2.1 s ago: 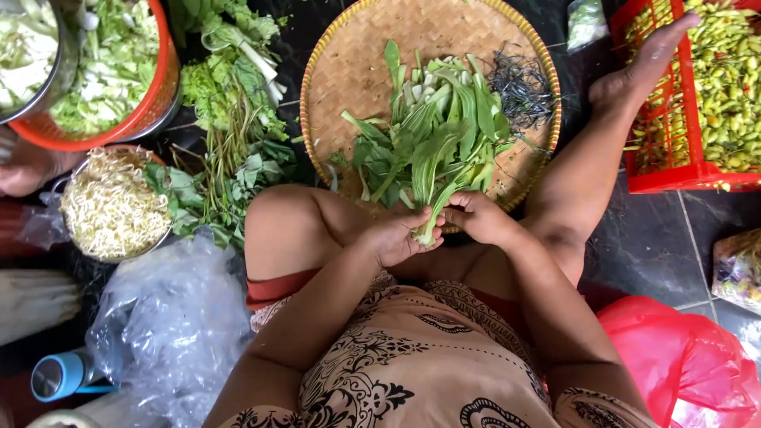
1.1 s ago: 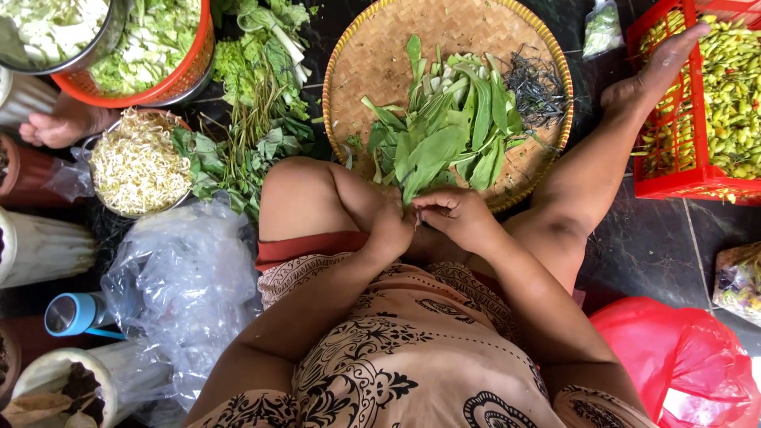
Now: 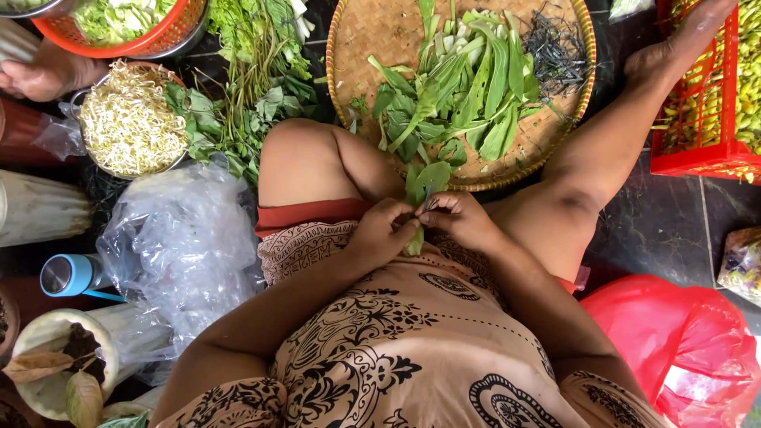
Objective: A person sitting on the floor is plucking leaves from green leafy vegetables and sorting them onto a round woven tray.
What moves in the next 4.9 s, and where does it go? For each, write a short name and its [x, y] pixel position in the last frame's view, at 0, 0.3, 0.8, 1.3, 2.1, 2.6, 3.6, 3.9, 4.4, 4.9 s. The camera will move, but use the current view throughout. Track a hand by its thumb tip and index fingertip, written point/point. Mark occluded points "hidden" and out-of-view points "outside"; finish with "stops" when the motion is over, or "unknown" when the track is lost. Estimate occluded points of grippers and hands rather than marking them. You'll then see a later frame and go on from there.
bunch of leafy greens: [423, 196] [428, 197] [411, 202] [396, 199] [391, 198] [387, 192] [380, 195] [384, 203] [380, 201] [377, 194]
thin dark twist tie: [421, 212] [425, 209] [433, 204] [436, 217] hidden hidden hidden hidden hidden hidden
left hand: [417, 221]/[413, 212] [417, 221]/[421, 219] [418, 235]/[425, 238] [399, 222]/[405, 220] [388, 217]/[385, 233] [383, 223]/[380, 210] [381, 232]/[377, 236] [366, 240]/[370, 247] [361, 221]/[371, 232] [400, 225]/[400, 224]
right hand: [418, 217]/[421, 220] [420, 220]/[422, 216] [422, 225]/[424, 220] [422, 235]/[424, 229] [397, 224]/[395, 219] [394, 226]/[394, 224] [392, 228]/[388, 233] [399, 227]/[394, 228] [401, 226]/[396, 218] [397, 239]/[389, 238]

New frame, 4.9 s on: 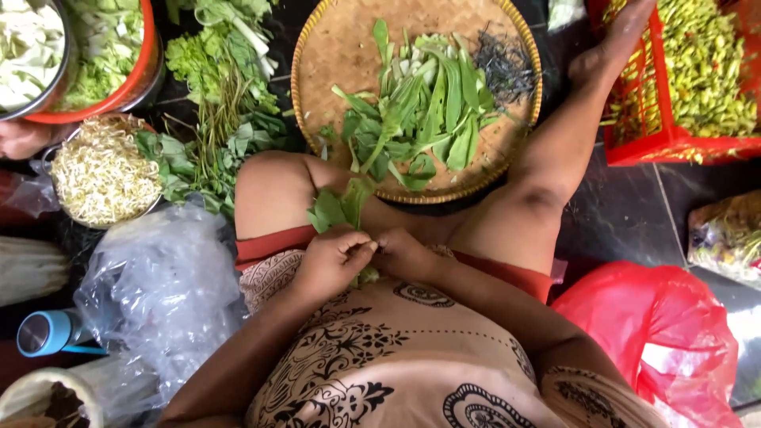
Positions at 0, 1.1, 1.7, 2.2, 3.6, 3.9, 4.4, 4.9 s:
bunch of leafy greens: [347, 216] [356, 213] [349, 219] [349, 214] [352, 215] [351, 215] [350, 214] [375, 191]
left hand: [371, 245]/[371, 244] [359, 250]/[363, 254] [360, 255]/[350, 239] [360, 247]/[357, 247] [353, 249]/[352, 239] [355, 243]/[355, 246] [342, 251]/[337, 258] [367, 224]/[364, 221]
right hand: [372, 259]/[364, 259] [376, 244]/[371, 240] [375, 254]/[375, 250] [365, 250]/[361, 236] [365, 248]/[359, 249] [363, 243]/[366, 252] [372, 238]/[368, 240] [377, 225]/[373, 223]

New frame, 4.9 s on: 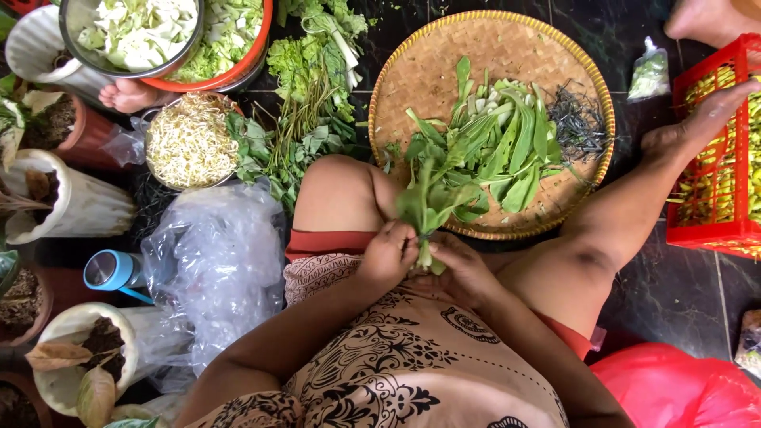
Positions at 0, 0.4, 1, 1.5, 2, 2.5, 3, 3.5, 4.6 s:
bunch of leafy greens: [428, 212] [461, 191] outside stops
bunch of leafy greens: hidden hidden hidden hidden [440, 111] [461, 135] [449, 140] [414, 151] [428, 140]
left hand: [413, 241]/[411, 238] [426, 216]/[424, 205] [447, 188]/[448, 181] [454, 209]/[456, 209] [420, 132]/[411, 124] [427, 143]/[425, 133] [443, 143]/[435, 141] [432, 152]/[429, 151] [419, 124]/[437, 142]
right hand: [427, 245]/[420, 242] [473, 233]/[479, 211] [488, 11]/[495, 2] [456, 122]/[467, 121] [453, 125]/[454, 123] [459, 149]/[460, 149] [451, 153]/[456, 145] [508, 110]/[524, 107] [430, 160]/[418, 155]

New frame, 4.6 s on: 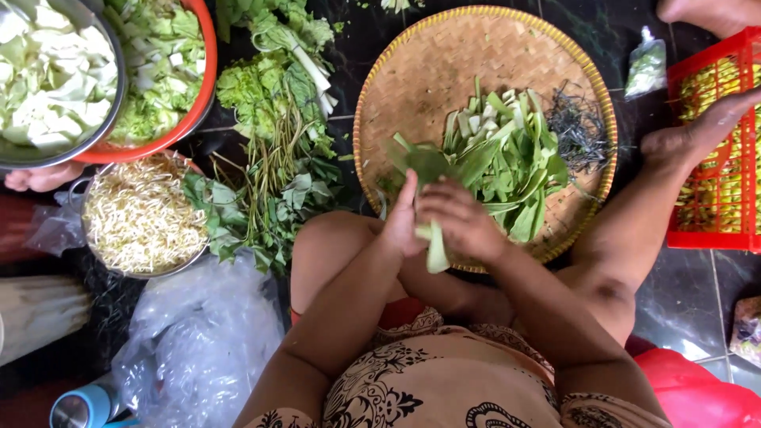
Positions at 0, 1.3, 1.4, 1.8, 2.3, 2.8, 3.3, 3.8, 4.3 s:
bunch of leafy greens: [426, 190] [398, 178] [396, 177] [400, 173] [404, 171] [409, 166] [453, 155] [430, 155] [435, 154]
left hand: [411, 166]/[436, 187] [432, 184]/[434, 183] [428, 181]/[437, 180] [431, 182]/[430, 177] [431, 182]/[435, 196] [436, 188]/[442, 190] [471, 204]/[440, 196] [435, 202]/[423, 197] [434, 199]/[433, 196]
right hand: [435, 225]/[416, 212] [522, 187]/[519, 176] [499, 183]/[491, 172] [446, 219]/[449, 205] [425, 225]/[426, 195] [441, 214]/[444, 192] [439, 206]/[435, 209] [432, 225]/[447, 193] [559, 150]/[564, 150]

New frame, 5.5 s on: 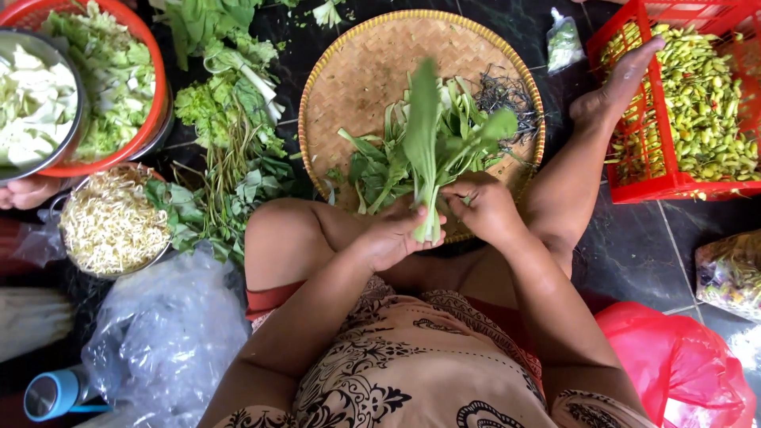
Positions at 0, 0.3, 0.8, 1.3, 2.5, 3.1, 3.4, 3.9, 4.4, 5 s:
bunch of leafy greens: [430, 160] [424, 169] [443, 196] [424, 204] [427, 213] [393, 196] [398, 201] [419, 222] [402, 236] [391, 235]
thin dark twist tie: [460, 199] [454, 214] hidden hidden hidden hidden hidden [389, 247] [386, 249] [381, 241]
left hand: [421, 207]/[428, 197] [414, 221]/[402, 202] [416, 251]/[392, 224] [406, 256]/[385, 233] [405, 263]/[390, 241] [382, 243]/[371, 235] [389, 252]/[381, 245] [395, 265]/[387, 254] [388, 260]/[384, 255] [381, 269]/[379, 265]
right hand: [450, 199]/[441, 194] [441, 209]/[437, 208] [425, 227]/[425, 217] [406, 237]/[406, 239] [403, 246]/[404, 225] [400, 252]/[394, 244] [403, 260]/[382, 251] [385, 248]/[386, 256] [384, 244]/[384, 247] [374, 251]/[378, 253]

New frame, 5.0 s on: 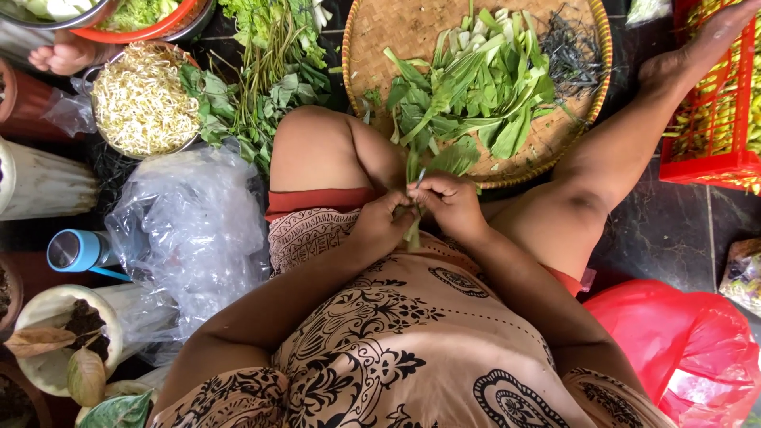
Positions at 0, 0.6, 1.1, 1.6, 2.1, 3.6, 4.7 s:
bunch of leafy greens: [430, 176] [420, 190] [410, 185] [414, 191] [412, 190] [415, 191] [418, 195]
left hand: [413, 210]/[411, 205] [402, 222]/[401, 229] [417, 227]/[412, 232] [416, 223]/[400, 230] [402, 217]/[404, 221] [402, 226]/[399, 226] [421, 184]/[403, 173]
right hand: [410, 189]/[414, 192] [404, 199]/[404, 195] [408, 195]/[415, 196] [410, 216]/[412, 219] [406, 222]/[409, 216] [412, 221]/[409, 223] [409, 228]/[408, 225]

